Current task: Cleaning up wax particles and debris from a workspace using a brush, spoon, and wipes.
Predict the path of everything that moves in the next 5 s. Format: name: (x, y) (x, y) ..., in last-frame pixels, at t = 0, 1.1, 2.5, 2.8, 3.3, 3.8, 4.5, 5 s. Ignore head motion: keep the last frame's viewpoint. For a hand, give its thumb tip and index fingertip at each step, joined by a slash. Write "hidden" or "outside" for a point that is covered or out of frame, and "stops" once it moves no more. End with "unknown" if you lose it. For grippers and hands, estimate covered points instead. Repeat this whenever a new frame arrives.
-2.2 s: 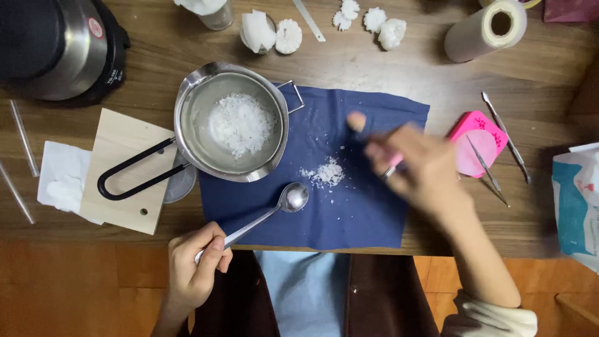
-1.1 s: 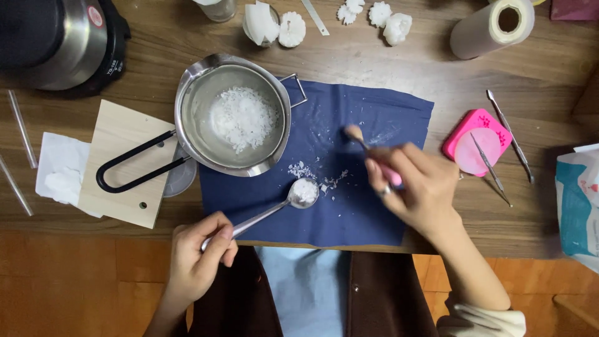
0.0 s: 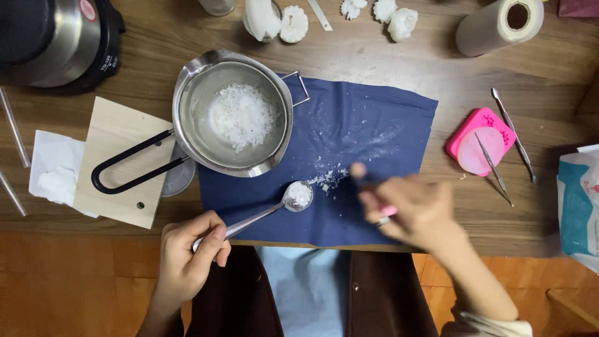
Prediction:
metal spoon: (264, 213) (243, 219) (222, 225) (210, 229) (211, 227) (193, 233) (175, 261) (254, 204)
pink-handled makeup brush: (373, 192) (377, 187) (334, 193) (298, 202) (333, 160) (305, 195) (303, 205) (387, 142)
left hand: (223, 227)/(218, 256) (195, 233)/(196, 263) (166, 248)/(173, 271) (160, 250)/(167, 273) (157, 250)/(168, 274) (132, 257)/(150, 281) (84, 280)/(110, 303) (209, 217)/(211, 243)
right hand: (369, 194)/(386, 208) (381, 179)/(391, 202) (322, 190)/(350, 205) (290, 206)/(311, 213) (327, 157)/(334, 167) (303, 193)/(320, 203) (304, 220)/(309, 214) (388, 146)/(383, 145)

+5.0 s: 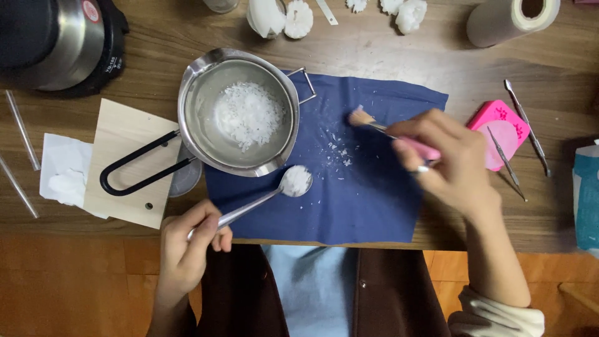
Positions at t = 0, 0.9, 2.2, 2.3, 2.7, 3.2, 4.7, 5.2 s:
metal spoon: (260, 200) (275, 195) (255, 211) (260, 210) (260, 215) (189, 171) (205, 182) (205, 183)
pink-handled makeup brush: (395, 136) (392, 178) (356, 168) (333, 193) (406, 207) (315, 138) (288, 168) (291, 142)
left hand: (215, 214)/(219, 240) (236, 213)/(238, 233) (213, 228)/(219, 247) (217, 224)/(224, 244) (187, 236)/(206, 248) (126, 217)/(150, 229) (156, 227)/(173, 230) (152, 234)/(166, 235)
right hand: (397, 140)/(391, 138) (399, 169)/(402, 187) (353, 170)/(366, 183) (330, 198)/(338, 204) (437, 216)/(410, 203) (324, 143)/(317, 142) (295, 185)/(296, 192) (297, 157)/(292, 148)

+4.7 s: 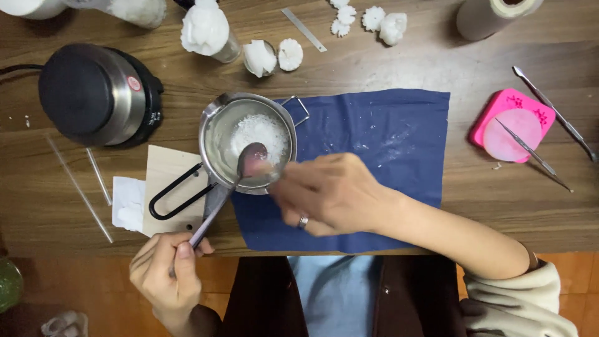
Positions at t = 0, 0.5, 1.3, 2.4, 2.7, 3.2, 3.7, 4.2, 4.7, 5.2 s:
metal spoon: (222, 201) (221, 202) (207, 216) (212, 215) (219, 215) (235, 216) (297, 218) (292, 222) (265, 230) (249, 234)
pink-handled makeup brush: (279, 183) (283, 159) (344, 216) (338, 184) (327, 152) (376, 130) (405, 110) (364, 150) (362, 185) (354, 214)
left hand: (183, 241)/(199, 244) (179, 246)/(194, 248) (151, 274)/(180, 265) (164, 258)/(189, 256) (170, 261)/(193, 257) (179, 268)/(202, 260) (255, 248)/(270, 254) (253, 247)/(268, 259) (210, 260)/(229, 262) (190, 264)/(211, 266)
right hand: (285, 197)/(291, 203) (290, 171)/(284, 164) (343, 218)/(348, 221) (336, 208)/(337, 196) (333, 169)/(312, 141) (375, 129)/(373, 131) (410, 104)/(415, 121) (356, 150)/(381, 165) (355, 184)/(369, 192) (342, 212)/(356, 216)

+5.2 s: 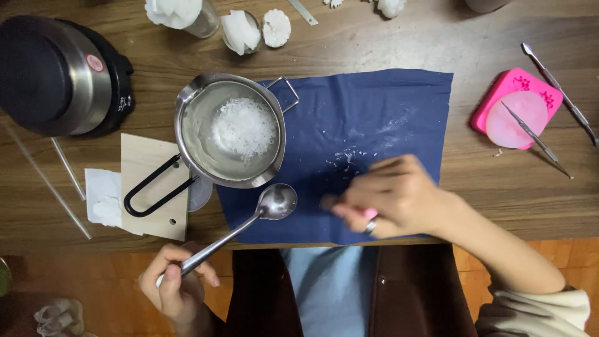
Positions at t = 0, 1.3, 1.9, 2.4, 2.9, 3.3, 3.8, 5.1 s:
metal spoon: (238, 229) (278, 215) (284, 209) (275, 210) (275, 210) (269, 220) stops
pink-handled makeup brush: (351, 209) (435, 139) (378, 174) (338, 193) (328, 201) (366, 188) (356, 183) (334, 203)
left hand: (173, 265)/(198, 265) (233, 238)/(251, 248) (245, 237)/(258, 240) (235, 239)/(249, 242) (234, 239)/(248, 243) (225, 244)/(239, 253) stops
right hand: (338, 207)/(353, 210) (435, 122)/(462, 159) (376, 172)/(410, 197) (327, 200)/(343, 199) (316, 213)/(327, 206) (357, 182)/(384, 207) (352, 183)/(380, 202) (332, 210)/(337, 207)

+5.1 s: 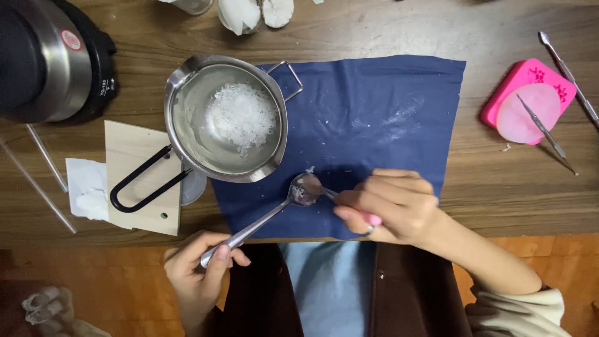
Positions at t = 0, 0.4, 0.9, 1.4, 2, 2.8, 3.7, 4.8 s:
metal spoon: (270, 213) (249, 216) (255, 209) (254, 228) (159, 184) (170, 200) (129, 196) (118, 182)
pink-handled makeup brush: (341, 200) (385, 175) (352, 173) (409, 207) (251, 182) (257, 157) (292, 149) (377, 128)
steel melting pot with black handle: (226, 118) (226, 118) (226, 118) (226, 118) (226, 118) (226, 118) (226, 118) (101, 124)
left hand: (227, 243)/(237, 246) (203, 244)/(219, 247) (211, 235)/(227, 245) (193, 248)/(217, 252) (131, 252)/(138, 234) (154, 246)/(159, 238) (128, 224)/(123, 200) (118, 186)/(52, 181)
right hand: (339, 208)/(343, 204) (378, 159)/(403, 192) (350, 171)/(381, 191) (425, 236)/(414, 212) (249, 212)/(248, 186) (257, 177)/(259, 165) (314, 143)/(309, 140) (401, 110)/(391, 111)

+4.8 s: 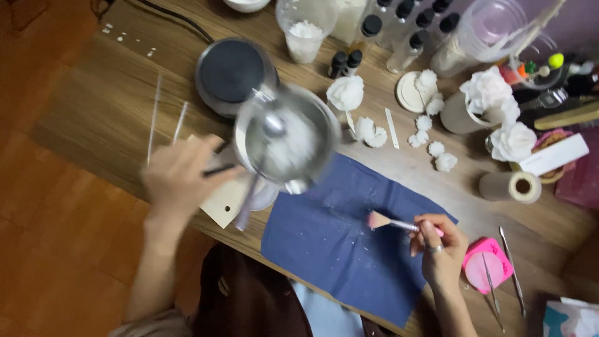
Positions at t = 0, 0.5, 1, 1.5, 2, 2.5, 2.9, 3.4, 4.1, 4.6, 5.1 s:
metal spoon: (259, 168) (195, 90) stops
pink-handled makeup brush: (404, 226) (457, 224) (341, 263) (360, 232) (392, 250) (405, 247) (416, 254) (413, 258) (400, 269) stops
steel melting pot with black handle: (286, 138) (219, 61) stops
wooden board with holes: (225, 199) (225, 199) (225, 199) (243, 170) (248, 174) outside outside hidden hidden hidden hidden
round translucent plastic lid: (263, 193) (263, 193) (263, 193) (263, 193) (263, 193) (263, 193) (263, 193) (263, 193) (250, 184) (202, 47) (225, 55)
left hand: (251, 170)/(215, 144) (177, 98)/(151, 80) (165, 165)/(140, 149) (263, 214)/(236, 153) (259, 212)/(243, 150) (315, 44)/outside outside (311, 21)/outside (255, 206)/(267, 161) (230, 92)/(190, 26) (236, 84)/(208, 69)
right hand: (424, 223)/(416, 221) (479, 227)/(472, 228) (350, 273)/(344, 274) (366, 239)/(362, 237) (397, 254)/(392, 253) (408, 254)/(408, 255) (419, 261)/(417, 259) (418, 265)/(415, 262) (405, 274)/(406, 277) (401, 280)/(402, 284) (400, 279)/(408, 289)

